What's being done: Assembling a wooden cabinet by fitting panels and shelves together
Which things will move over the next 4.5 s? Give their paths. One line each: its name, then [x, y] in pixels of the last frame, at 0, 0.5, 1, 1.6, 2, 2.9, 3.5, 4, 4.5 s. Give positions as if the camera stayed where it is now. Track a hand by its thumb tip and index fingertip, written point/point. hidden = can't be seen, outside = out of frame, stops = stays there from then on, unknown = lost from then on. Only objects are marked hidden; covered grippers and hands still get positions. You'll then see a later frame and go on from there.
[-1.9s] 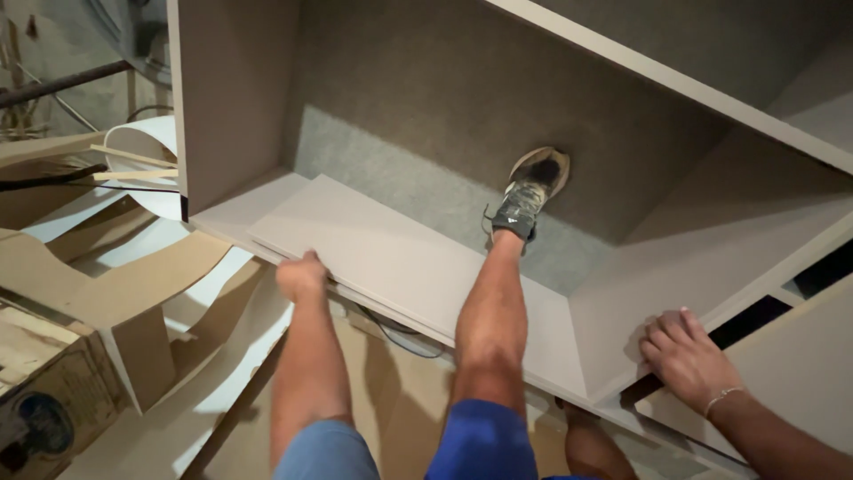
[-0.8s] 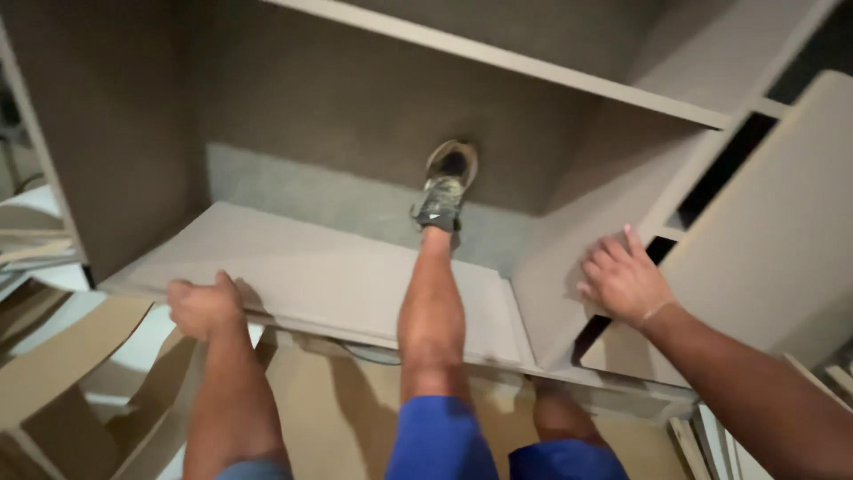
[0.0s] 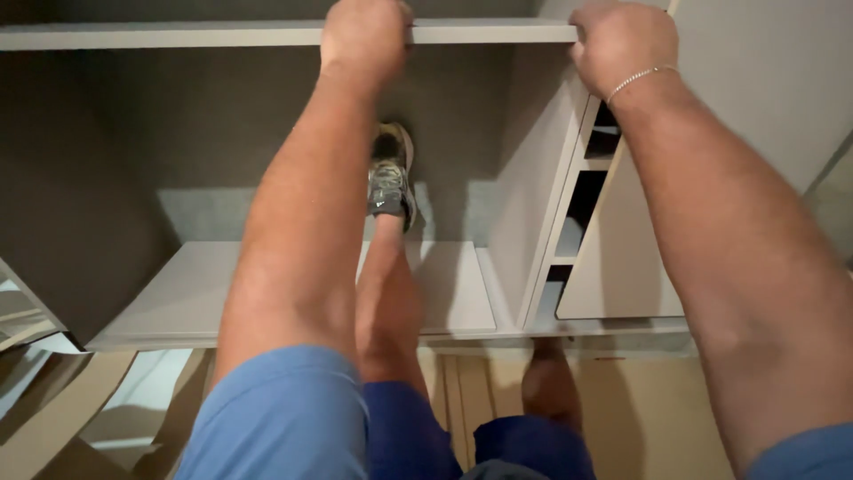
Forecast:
left hand: [396, 44]/[400, 42] [405, 50]/[402, 41] [405, 56]/[403, 51] [549, 207]/[524, 181] [512, 221]/[512, 237] [579, 154]/[535, 127] [595, 140]/[545, 110] [587, 60]/[571, 59] [575, 58]/[554, 60]
right hand: [584, 46]/[584, 40] [588, 56]/[589, 54] [578, 65]/[589, 57] [528, 346]/[519, 363] [530, 327]/[519, 328] [522, 327]/[509, 330] [523, 328]/[514, 334] [542, 292]/[538, 296] [538, 208]/[558, 165]

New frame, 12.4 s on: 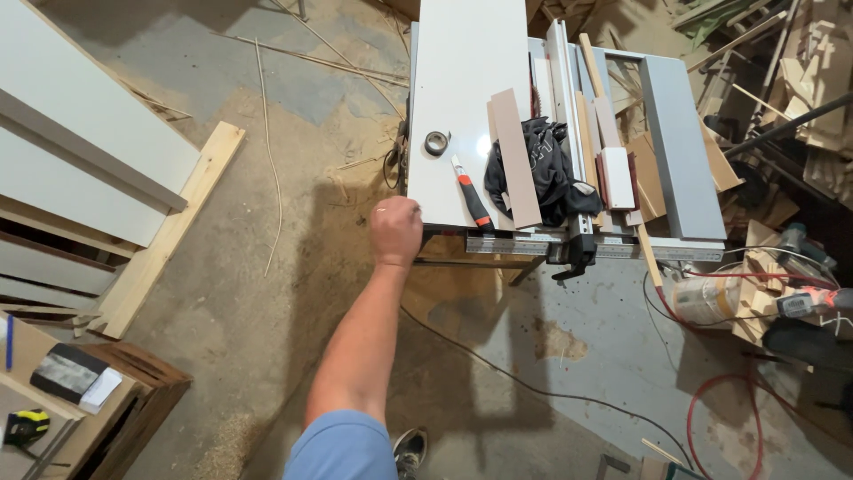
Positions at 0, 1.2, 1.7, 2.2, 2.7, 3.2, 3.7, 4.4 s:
strip of black tape: hidden [418, 264] outside outside outside outside outside outside
left hand: [415, 211]/[414, 211] [412, 269]/[417, 264] outside outside outside outside outside outside

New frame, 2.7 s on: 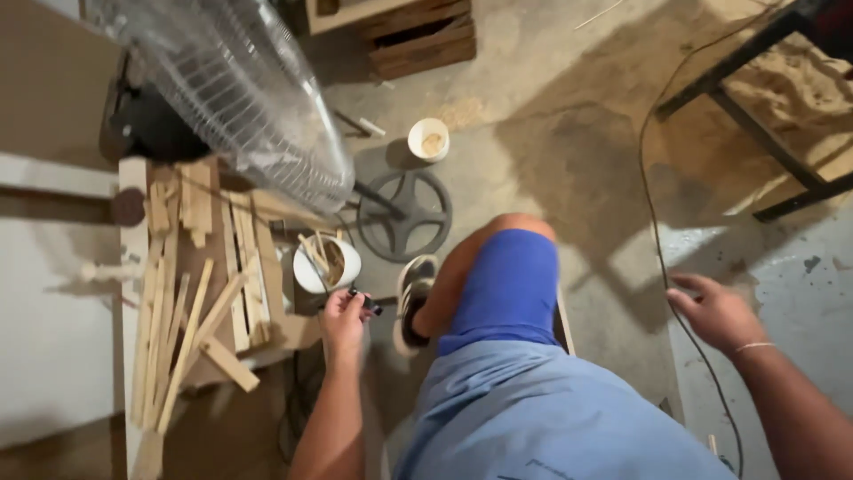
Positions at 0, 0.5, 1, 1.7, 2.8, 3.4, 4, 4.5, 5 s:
strip of black tape: [365, 301] [343, 327] [340, 331] [351, 364] outside outside outside outside outside
left hand: [359, 296]/[360, 295] [332, 323]/[332, 320] [333, 322]/[336, 320] [343, 356]/[353, 347] outside outside outside outside outside
right hand: [669, 294]/[673, 282] [635, 362]/[642, 353] [604, 402]/[614, 396] outside outside outside outside outside outside

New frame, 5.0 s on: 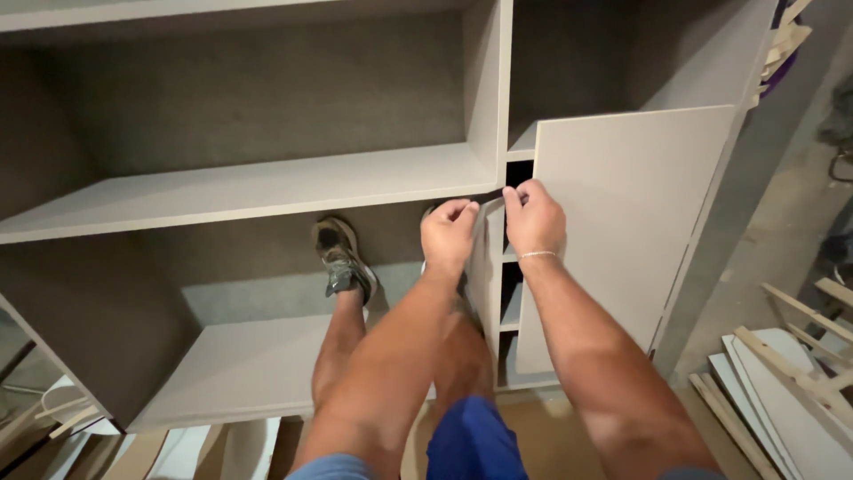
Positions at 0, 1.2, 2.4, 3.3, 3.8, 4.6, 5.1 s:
strip of black tape: [492, 197] [483, 195] [447, 170] [240, 359] [88, 340] [209, 349] [362, 427]
left hand: [476, 205]/[472, 202] [466, 200]/[463, 203] [456, 195]/[443, 181] [237, 376]/[232, 374] [110, 369]/[114, 336] [213, 368]/[208, 350] [373, 447]/[357, 423]
right hand: [507, 190]/[515, 198] [504, 193]/[511, 198] [564, 220]/[569, 224] outside outside outside outside

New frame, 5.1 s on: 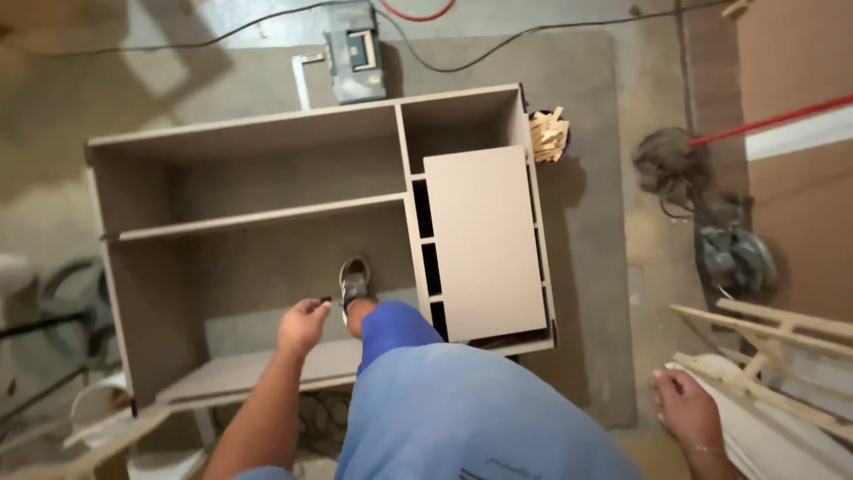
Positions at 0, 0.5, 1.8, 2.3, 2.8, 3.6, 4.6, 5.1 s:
short wide grey panel: [485, 243] [485, 243] [485, 243] [500, 232] [504, 250] [501, 306] [499, 290] [492, 269]
strip of black tape: [324, 300] [175, 212] [413, 162] [426, 198] [431, 215] [429, 272] [432, 271] hidden
left hand: [328, 306]/[322, 308] [207, 219]/[134, 195] [447, 176]/[413, 160] [458, 208]/[425, 197] [462, 223]/[429, 212] [462, 279]/[428, 268] [461, 277]/[430, 266] [463, 218]/[461, 189]
right hand: [658, 375]/[655, 389] [612, 318]/[612, 323] [529, 215]/[539, 214] [531, 190]/[539, 203] [540, 209]/[545, 226] [538, 268]/[547, 280] [538, 262]/[546, 277] [512, 193]/[510, 166]

